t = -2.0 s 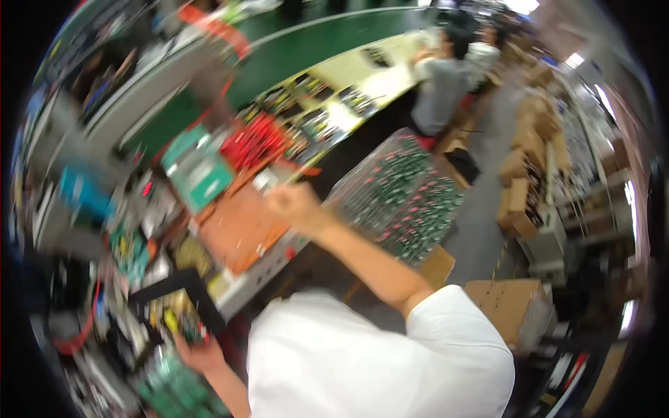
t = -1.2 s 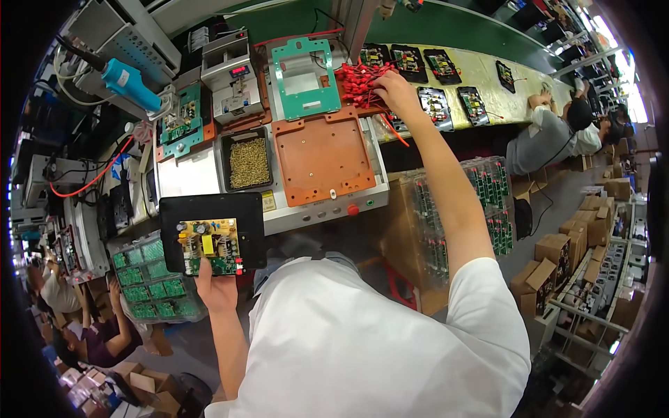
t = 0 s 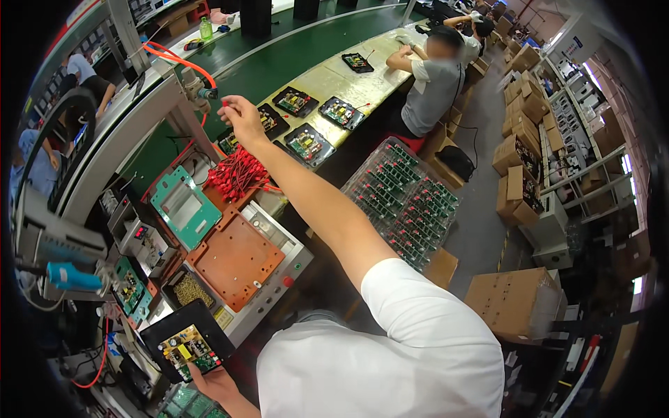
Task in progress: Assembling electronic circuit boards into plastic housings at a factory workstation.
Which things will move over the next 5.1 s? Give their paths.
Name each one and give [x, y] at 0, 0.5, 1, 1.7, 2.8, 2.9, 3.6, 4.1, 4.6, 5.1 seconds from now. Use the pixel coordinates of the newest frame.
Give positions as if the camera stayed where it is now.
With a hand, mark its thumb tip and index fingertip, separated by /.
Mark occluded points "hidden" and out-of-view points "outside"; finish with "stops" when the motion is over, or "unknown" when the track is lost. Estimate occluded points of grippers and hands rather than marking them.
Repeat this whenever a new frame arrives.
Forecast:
black housing with mounted circuit boards: [188, 343] [193, 341] [203, 308] [212, 316] [218, 288] [223, 281] [352, 119] [339, 112] stops
short red wire with connector: [226, 103] [250, 154] [233, 278] [222, 284] [244, 272] [265, 259] hidden hidden hidden hidden
black plastic housing: hidden hidden hidden hidden hidden hidden hidden hidden [148, 350] [143, 386]
left hand: [188, 364]/[183, 347] [195, 364]/[188, 346] [220, 328]/[197, 318] [237, 329]/[215, 321] [232, 310]/[206, 295] [228, 303]/[204, 287] [259, 331]/[249, 314] [170, 352]/[166, 345] [164, 351]/[153, 354] [149, 371]/[138, 367]
right hand: [227, 107]/[222, 99] [256, 156]/[249, 153] [241, 278]/[237, 271] [232, 286]/[224, 278] [256, 262]/[247, 251] [274, 233]/[264, 219] [342, 129]/[340, 124] [354, 106]/[349, 100] [410, 128]/[405, 121] [389, 180]/[385, 174]

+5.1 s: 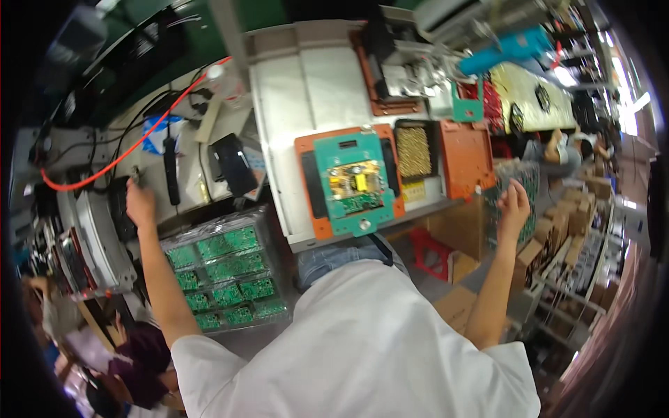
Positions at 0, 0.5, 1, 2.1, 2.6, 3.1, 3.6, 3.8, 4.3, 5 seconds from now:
black plastic housing: [125, 204] [451, 161] [427, 142] [465, 150] stops
narrow green circuit board: hidden hidden [498, 184] [472, 163] [470, 169] stops
teal hinged fixture lid: [467, 99] [467, 99] [467, 99] [467, 99] [467, 99] [473, 155] stops
yellow power circuit board: hidden hidden hidden hidden hidden hidden hidden hidden [254, 256] [369, 236]
left hand: [143, 189]/[131, 178] [366, 168]/[403, 141] [395, 163]/[400, 152] [401, 152]/[398, 145] [400, 167]/[403, 154] [405, 156]/[405, 179] [394, 171]/[382, 178] [301, 184]/[297, 182] [256, 237]/[234, 237] [292, 228]/[300, 208]
right hand: [513, 186]/[511, 179] [496, 208]/[496, 202] [478, 181]/[481, 175] [428, 147]/[423, 141] [428, 133]/[426, 115] [452, 122]/[439, 118] [427, 167]/[429, 161] [438, 158]/[436, 144] [429, 159]/[425, 156] [381, 221]/[377, 193]

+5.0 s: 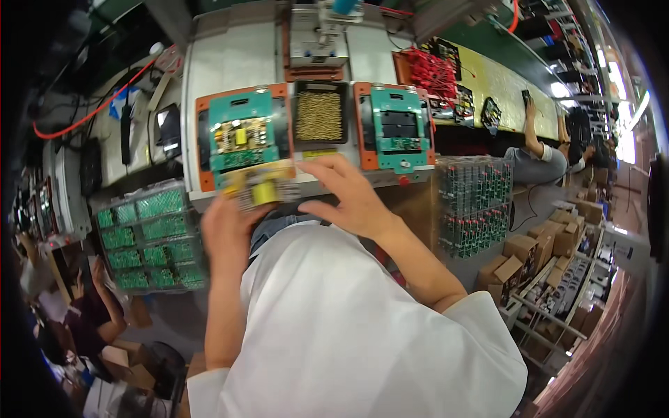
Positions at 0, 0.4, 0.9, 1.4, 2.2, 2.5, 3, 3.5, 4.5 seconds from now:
yellow power circuit board: [259, 186] [408, 126] [403, 126] [391, 48] stops
teal hinged fixture lid: [241, 131] [241, 131] [241, 131] [241, 131] [241, 130] [252, 39] [259, 53] stops
black housing with mounted circuit boards: [241, 136] [241, 136] [241, 136] [241, 136] [241, 136] [241, 136] [253, 129] [253, 173] [318, 153]
left hand: [224, 200]/[237, 182] [357, 139]/[357, 117] [344, 134]/[344, 117] [261, 158]/[257, 147] [225, 165]/[225, 153] [238, 28]/[232, 2] [214, 92]/[202, 74] [216, 189]/[206, 164] [287, 163]/[278, 146]
right hand: [313, 200]/[308, 168] [385, 137]/[388, 117] [375, 134]/[377, 120] [348, 171]/[354, 178] [314, 181]/[321, 182] [283, 126]/[282, 119] [265, 93]/[265, 89] [277, 126]/[273, 116] [443, 53]/[442, 49]

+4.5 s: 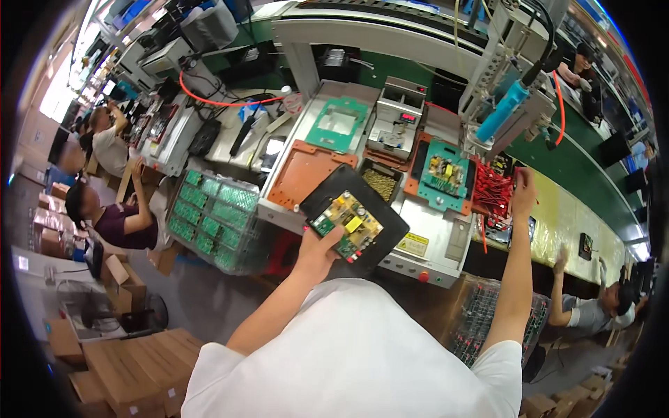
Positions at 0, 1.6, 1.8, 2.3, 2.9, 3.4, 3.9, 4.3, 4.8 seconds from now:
black housing with mounted circuit boards: [353, 222] [365, 203] [375, 205] [393, 218] [397, 234] [418, 262] [491, 247] [604, 249] [604, 249]
short red wire with connector: [515, 176] [410, 224] [406, 234] [392, 226] [387, 232] [385, 237] hidden hidden hidden
black plastic housing: hidden hidden hidden hidden hidden hidden hidden [180, 136] [204, 150]
left hand: [337, 228]/[338, 213] [328, 226]/[334, 208] [328, 223]/[333, 205] [343, 242]/[332, 208] [335, 249]/[324, 221] [344, 251]/[341, 218] [375, 258]/[383, 249] [301, 184]/[305, 176] [207, 173]/[199, 162]
right hand: [516, 172]/[515, 168] [417, 233]/[411, 221] [410, 239]/[405, 228] [398, 231]/[395, 226] [390, 240]/[391, 234] [386, 243]/[385, 240] [499, 274]/[498, 269] [534, 230]/[531, 227] [546, 318]/[547, 312]

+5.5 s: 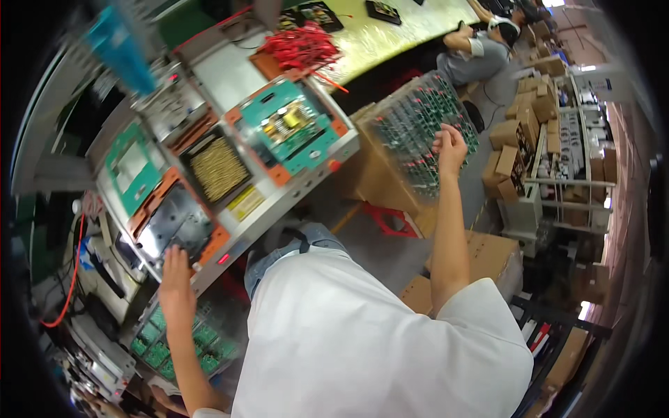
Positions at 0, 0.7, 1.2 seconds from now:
black plastic housing: [176, 227] [103, 246] [103, 246]
narrow green circuit board: hidden [327, 132] [152, 205]
left hand: [182, 276]/[180, 253] [163, 256]/[155, 241] [142, 223]/[140, 215]
right hand: [445, 129]/[441, 123] [338, 118]/[331, 104] [168, 197]/[162, 192]

